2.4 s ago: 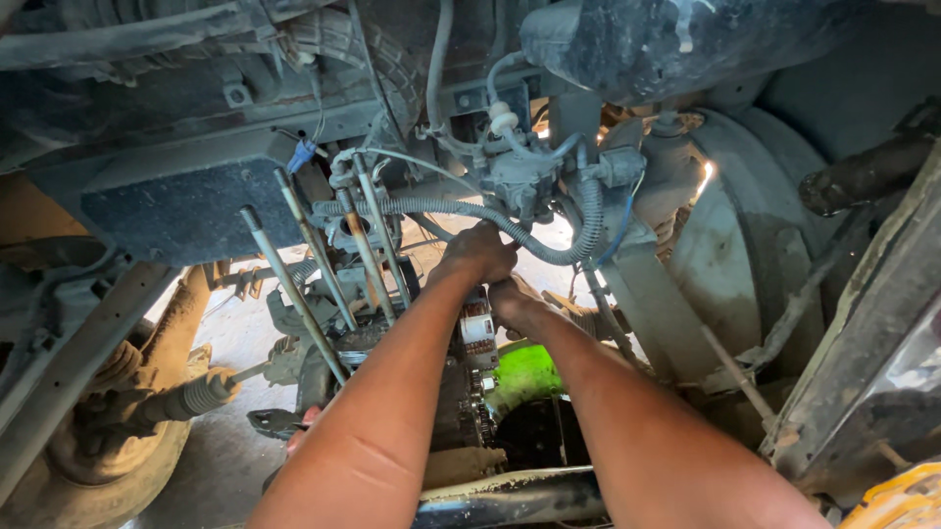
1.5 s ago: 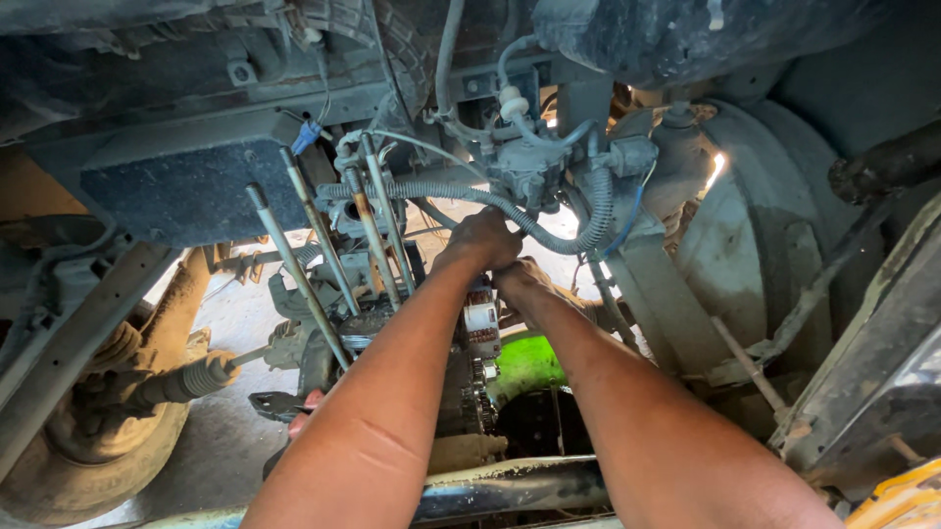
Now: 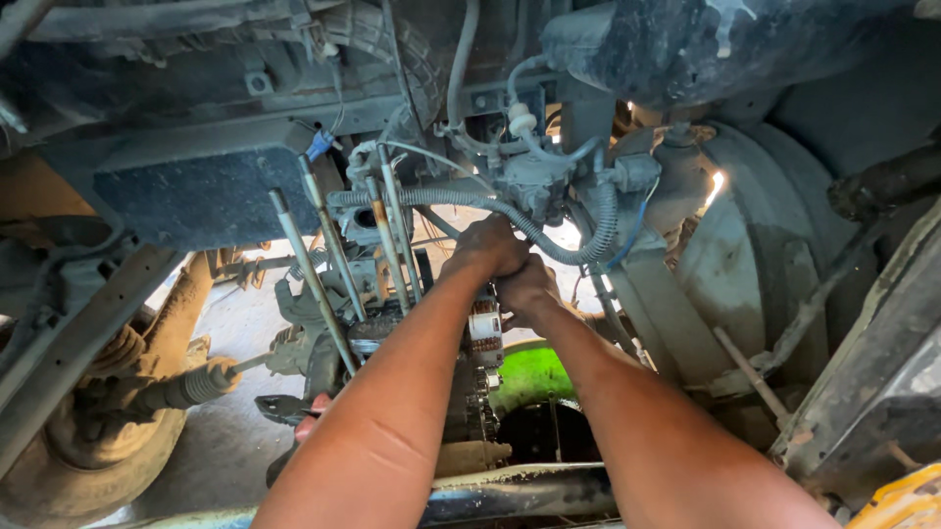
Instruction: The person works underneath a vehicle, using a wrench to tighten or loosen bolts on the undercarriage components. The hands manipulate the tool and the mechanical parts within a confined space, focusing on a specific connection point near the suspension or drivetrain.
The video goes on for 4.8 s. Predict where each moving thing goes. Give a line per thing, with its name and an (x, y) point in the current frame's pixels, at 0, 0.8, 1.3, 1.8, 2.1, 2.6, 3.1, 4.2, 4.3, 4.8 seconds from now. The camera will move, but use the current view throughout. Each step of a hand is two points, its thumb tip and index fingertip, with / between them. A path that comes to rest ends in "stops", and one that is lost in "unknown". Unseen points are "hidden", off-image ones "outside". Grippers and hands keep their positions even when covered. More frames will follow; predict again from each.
dark metal wrench: hidden hidden (495, 289) (495, 297) (493, 305) (495, 306) (481, 339) (522, 352) (521, 349) (513, 327)
right hand: (490, 274)/(505, 270) (492, 281)/(506, 292) (476, 293)/(504, 289) (479, 303)/(493, 302) (483, 307)/(496, 304) (483, 303)/(507, 312) (492, 350)/(516, 353) (553, 407)/(562, 399) (551, 373)/(558, 367) (516, 315)/(533, 308)

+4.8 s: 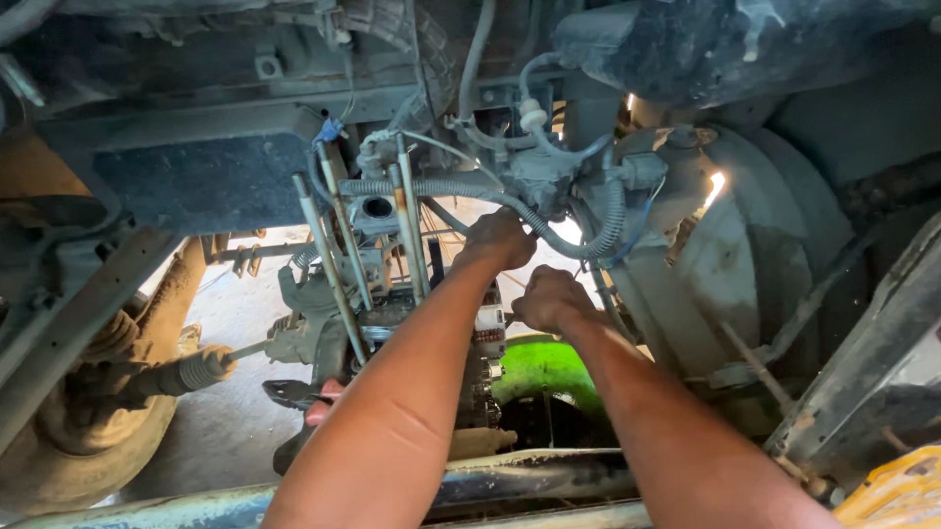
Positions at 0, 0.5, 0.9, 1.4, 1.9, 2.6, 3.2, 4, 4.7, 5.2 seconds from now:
dark metal wrench: (513, 317) (509, 313) hidden hidden hidden hidden hidden hidden (498, 290) (497, 298)
right hand: (516, 306)/(532, 299) (506, 299)/(528, 292) (501, 299)/(515, 289) (488, 290)/(505, 284) (493, 279)/(491, 306) (493, 272)/(492, 296) (491, 284)/(490, 305) (490, 279)/(488, 304) (486, 288)/(514, 305) (498, 300)/(511, 298)

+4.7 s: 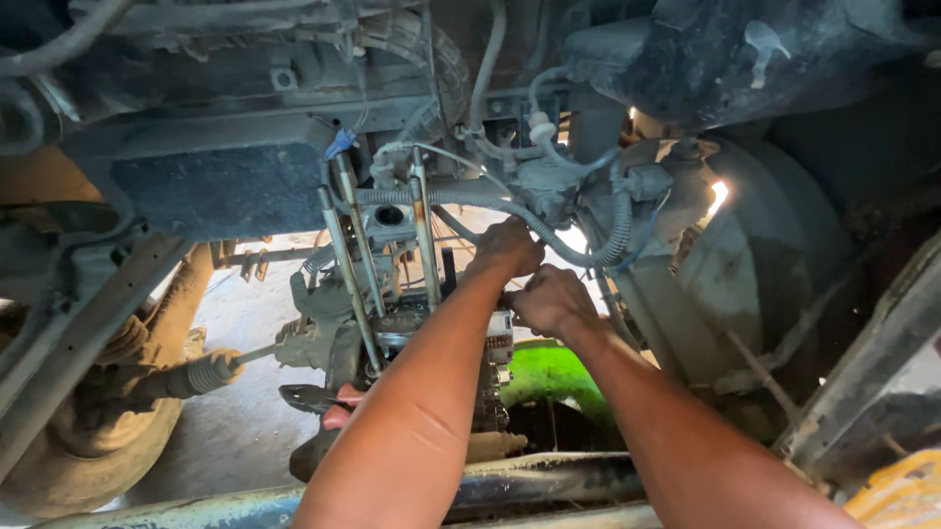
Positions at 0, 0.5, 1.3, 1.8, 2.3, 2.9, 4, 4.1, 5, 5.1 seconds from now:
dark metal wrench: (509, 298) (506, 305) (521, 368) hidden hidden hidden hidden hidden (516, 363) (514, 358)
right hand: (497, 297)/(524, 313) (508, 308)/(519, 305) (536, 395)/(532, 399) (529, 331)/(521, 328) (524, 315)/(524, 314) (522, 330)/(526, 318) (523, 333)/(523, 324) (523, 315)/(523, 304) (526, 390)/(539, 395) (529, 386)/(533, 386)

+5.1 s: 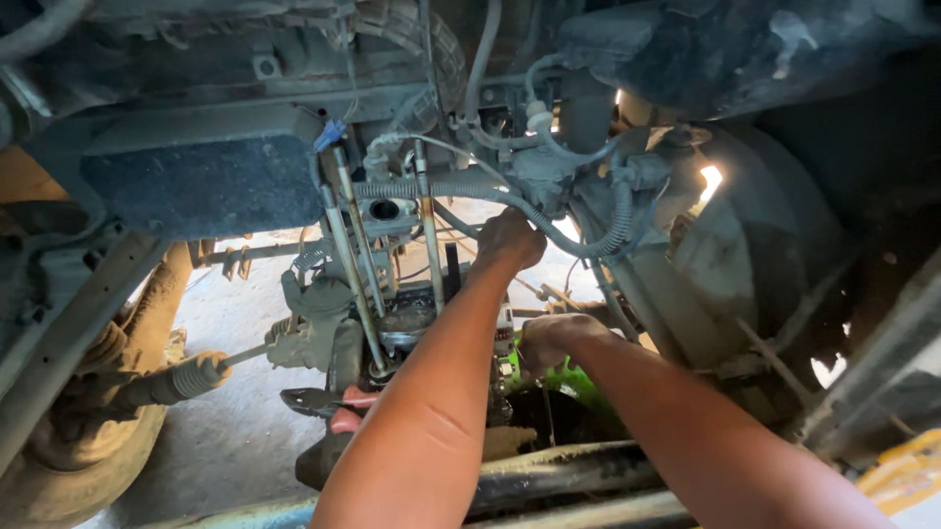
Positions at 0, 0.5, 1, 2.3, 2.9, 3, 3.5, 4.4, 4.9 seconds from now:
dark metal wrench: (516, 350) (521, 333) (527, 315) (520, 306) (521, 324) (521, 329) (522, 344) (540, 343) (536, 334)
right hand: (532, 377)/(536, 377) (527, 310)/(528, 289) (528, 305)/(547, 290) (523, 286)/(521, 303) (512, 291)/(517, 315) (517, 296)/(520, 323) (525, 353)/(526, 359) (512, 320)/(507, 336) (515, 322)/(516, 325)

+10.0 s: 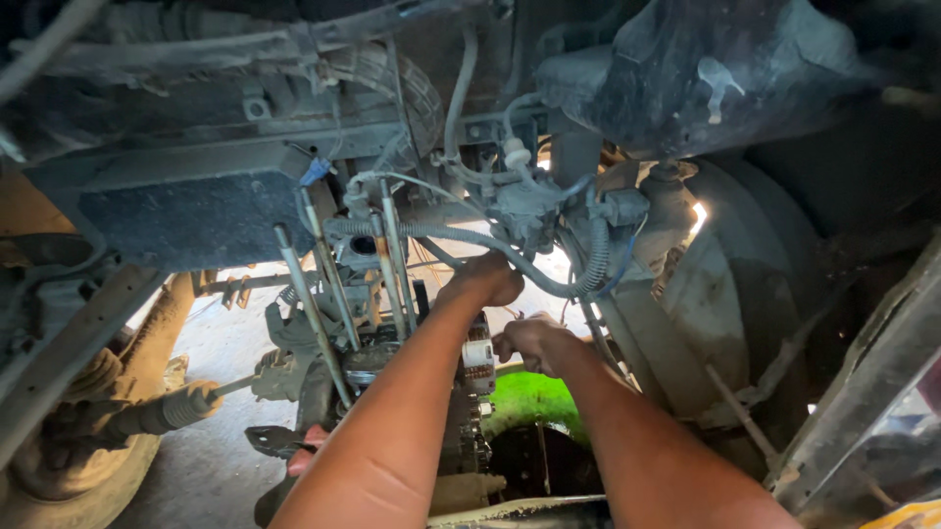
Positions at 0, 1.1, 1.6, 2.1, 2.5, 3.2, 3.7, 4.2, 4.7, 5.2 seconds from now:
left hand: (515, 278)/(502, 270) (529, 292)/(526, 311) (530, 293)/(524, 310) (529, 291)/(524, 309) (529, 292)/(523, 308) (531, 287)/(525, 304) stops
right hand: (503, 352)/(497, 351) (502, 359)/(496, 363) (500, 361)/(496, 357) (500, 357)/(499, 363) (500, 357)/(495, 364) (500, 355)/(499, 358) (498, 352)/(500, 363) (501, 358)/(499, 368) (496, 359)/(497, 375) (505, 352)/(503, 367)

